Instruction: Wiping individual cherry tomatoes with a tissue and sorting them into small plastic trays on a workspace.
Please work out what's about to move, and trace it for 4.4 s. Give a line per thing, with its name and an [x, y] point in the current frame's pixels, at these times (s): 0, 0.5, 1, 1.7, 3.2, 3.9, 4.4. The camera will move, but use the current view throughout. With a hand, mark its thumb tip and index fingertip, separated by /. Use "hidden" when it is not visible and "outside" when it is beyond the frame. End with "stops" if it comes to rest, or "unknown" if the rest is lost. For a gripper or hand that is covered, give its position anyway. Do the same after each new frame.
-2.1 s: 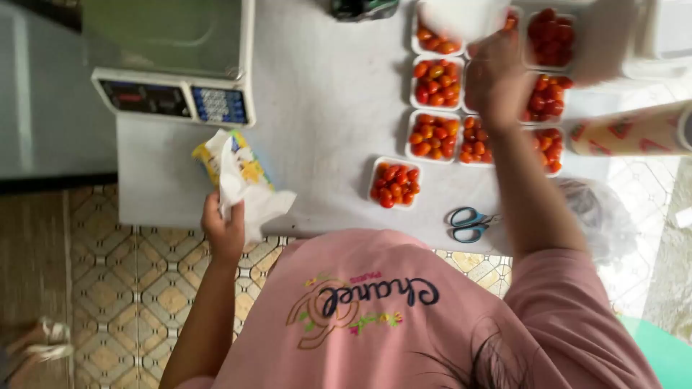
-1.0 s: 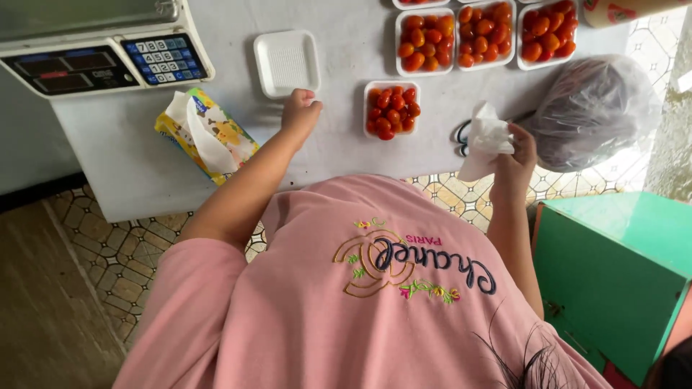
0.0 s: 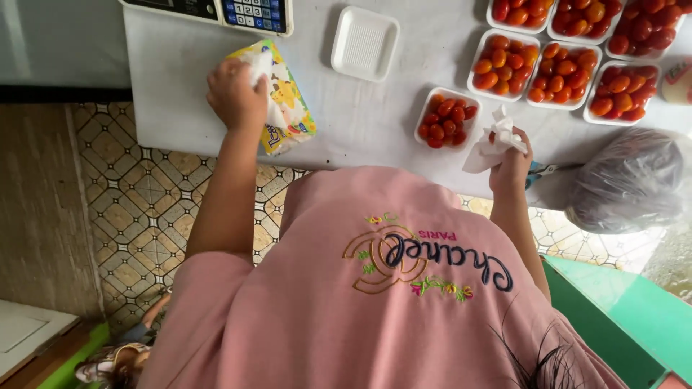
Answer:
crumpled white tissue: [495, 142] [478, 98] [434, 83] [409, 85] [449, 90] [419, 86] [420, 94]
white tissue sheet: [259, 73] [255, 48] [296, 49] hidden hidden hidden hidden
orange cherry tomato: hidden [463, 89] [413, 77] hidden [432, 106] hidden hidden
left hand: [262, 77]/[251, 72] [213, 35]/[193, 2] [306, 88]/[281, 56] [415, 84]/[420, 72] [428, 96]/[433, 80] [408, 103]/[410, 78] [414, 110]/[423, 96]
right hand: [503, 143]/[506, 129] [492, 101]/[481, 84] [424, 99]/[428, 67] [411, 113]/[411, 95] [447, 89]/[444, 60] [435, 103]/[446, 71] [435, 96]/[435, 79]

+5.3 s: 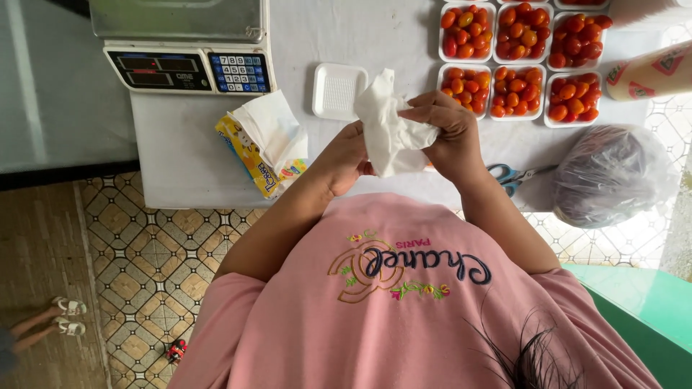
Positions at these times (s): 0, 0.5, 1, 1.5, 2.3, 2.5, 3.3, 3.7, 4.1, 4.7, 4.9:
crumpled white tissue: [391, 124] [410, 129] [404, 141] [431, 104] [517, 149] [523, 145] [477, 143] [439, 91] [455, 88] [426, 115] [427, 117]
orange cherry tomato: hidden hidden hidden [389, 131] [330, 85] stops
red cherry tomato: hidden hidden hidden hidden hidden hidden [453, 121] [424, 101] [416, 108] hidden hidden
left hand: [386, 131]/[390, 140] [391, 133]/[399, 145] [390, 148]/[400, 150] [382, 126]/[390, 129] [402, 118]/[404, 114] [425, 133]/[427, 127] [451, 138]/[454, 112] [427, 116]/[422, 91] [409, 114]/[412, 96] [419, 117]/[420, 105] [418, 117]/[410, 105]
right hand: [397, 129]/[400, 115] [413, 132]/[415, 122] [403, 142]/[406, 134] [434, 114]/[434, 102] [533, 153]/[539, 149] [526, 142]/[518, 129] [494, 154]/[489, 146] [442, 106]/[435, 97] [450, 104]/[442, 92] [435, 120]/[433, 101] [434, 123]/[431, 114]

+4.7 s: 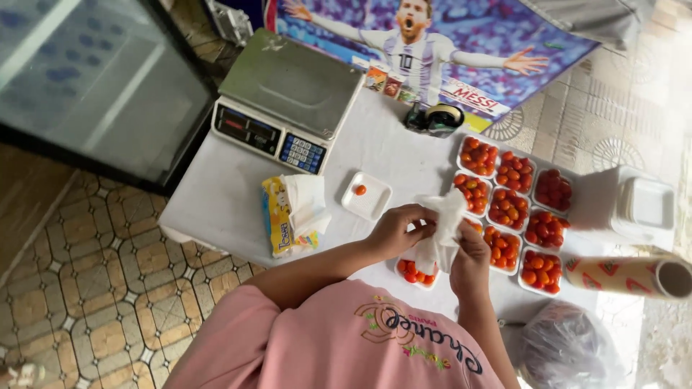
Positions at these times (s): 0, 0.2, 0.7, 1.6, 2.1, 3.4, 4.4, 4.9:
crumpled white tissue: [440, 229] [440, 231] [433, 227] [422, 240] [423, 243] [428, 235] [493, 292] [469, 291]
red cherry tomato: hidden hidden hidden hidden hidden [420, 239] [369, 193] [369, 193]
left hand: [435, 228]/[438, 220] [434, 229]/[430, 219] [427, 240]/[428, 231] [420, 235]/[420, 225] [417, 221]/[417, 218] [421, 244]/[425, 231] [399, 249]/[404, 240] [405, 267]/[416, 262]
right hand: [445, 236]/[448, 222] [444, 237]/[444, 230] [439, 243]/[447, 232] [424, 242]/[431, 230] [429, 247]/[435, 239] [428, 252]/[429, 238] [495, 296]/[507, 285] [474, 296]/[482, 285]

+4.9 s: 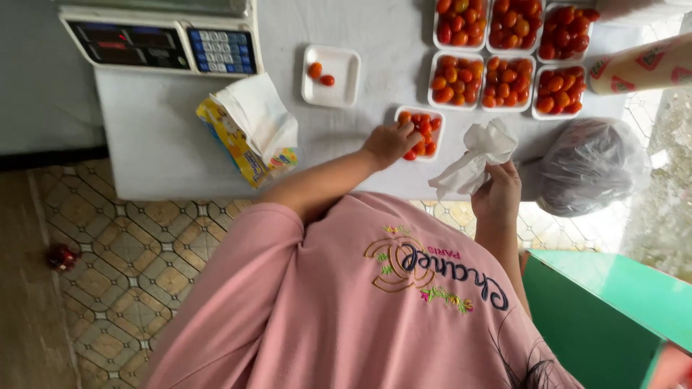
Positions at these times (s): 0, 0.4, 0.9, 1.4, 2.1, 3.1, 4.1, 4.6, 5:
crumpled white tissue: [478, 157] [414, 134] [392, 126] [398, 121] [399, 125] [407, 123] [418, 115] [416, 111] [411, 119]
left hand: [403, 147]/[413, 138] [418, 141]/[417, 121] [390, 119]/[393, 126] [394, 135]/[397, 118] [393, 117]/[393, 108] [407, 147]/[408, 120] [417, 133]/[417, 127] [402, 130]/[404, 114] [403, 127]/[395, 106]
right hand: [485, 160]/[493, 145] [425, 128]/[418, 125] [398, 113]/[388, 109] [407, 115]/[401, 115] [398, 119]/[405, 118] [408, 113]/[409, 108] [410, 118]/[412, 118] [417, 109]/[418, 110] [410, 120]/[416, 121]

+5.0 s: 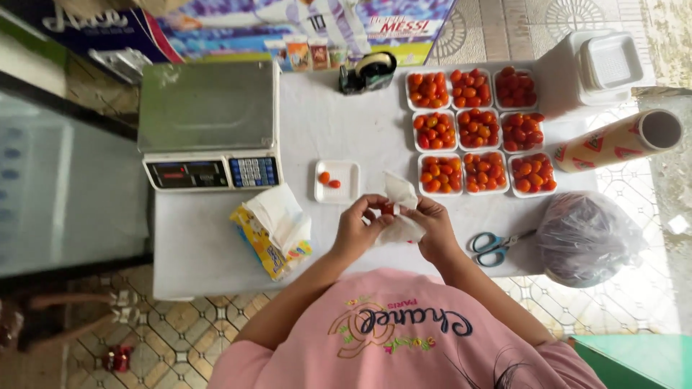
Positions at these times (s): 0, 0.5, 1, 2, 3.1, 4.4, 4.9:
small white foam tray: [337, 182] [337, 182] [345, 178] [358, 175] stops
crumpled white tissue: [400, 209] [429, 208] [502, 236] [525, 228] [474, 232] [392, 221] [415, 224]
red cherry tomato: [387, 207] [367, 187] [354, 174] stops
left hand: [394, 215]/[386, 200] [343, 197]/[343, 190] [345, 193]/[326, 172] [425, 223]/[413, 215] [462, 215]/[461, 220] [394, 231]/[398, 222] [398, 229]/[397, 222]
right hand: [399, 209]/[405, 209] [435, 208]/[435, 197] [506, 237]/[511, 229] [533, 225]/[535, 217] [475, 220]/[470, 212] [395, 232]/[398, 217] [427, 212]/[421, 215]

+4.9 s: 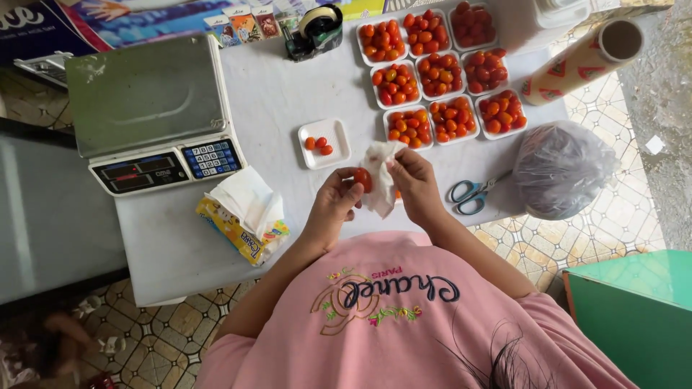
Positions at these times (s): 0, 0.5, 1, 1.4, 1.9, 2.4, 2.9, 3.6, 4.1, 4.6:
crumpled white tissue: [381, 176] [370, 176] [425, 175] [469, 176] [452, 175] [372, 169] [373, 166] [374, 173] [375, 183] [376, 165]
red-orange cherry tomato: [362, 179] [342, 167] [328, 158] [316, 153] stops
red cherry tomato: hidden hidden hidden hidden [408, 162] hidden hidden [374, 193] [378, 192] [383, 191]
left hand: [361, 183]/[361, 177] [378, 193]/[363, 184] [333, 161]/[323, 154] [362, 164]/[361, 151] [414, 171]/[411, 162] [377, 183]/[364, 176] [387, 187]/[374, 169] [383, 199]/[370, 183] [370, 188]/[367, 179] [384, 197]/[381, 182]
right hand: [390, 161]/[385, 165] [377, 181]/[383, 178] [439, 164]/[448, 160] [485, 166]/[492, 158] [466, 170]/[476, 167] [377, 165]/[378, 174] [383, 175]/[385, 158] [380, 179]/[376, 177] [379, 185]/[376, 179] [381, 172]/[383, 178]

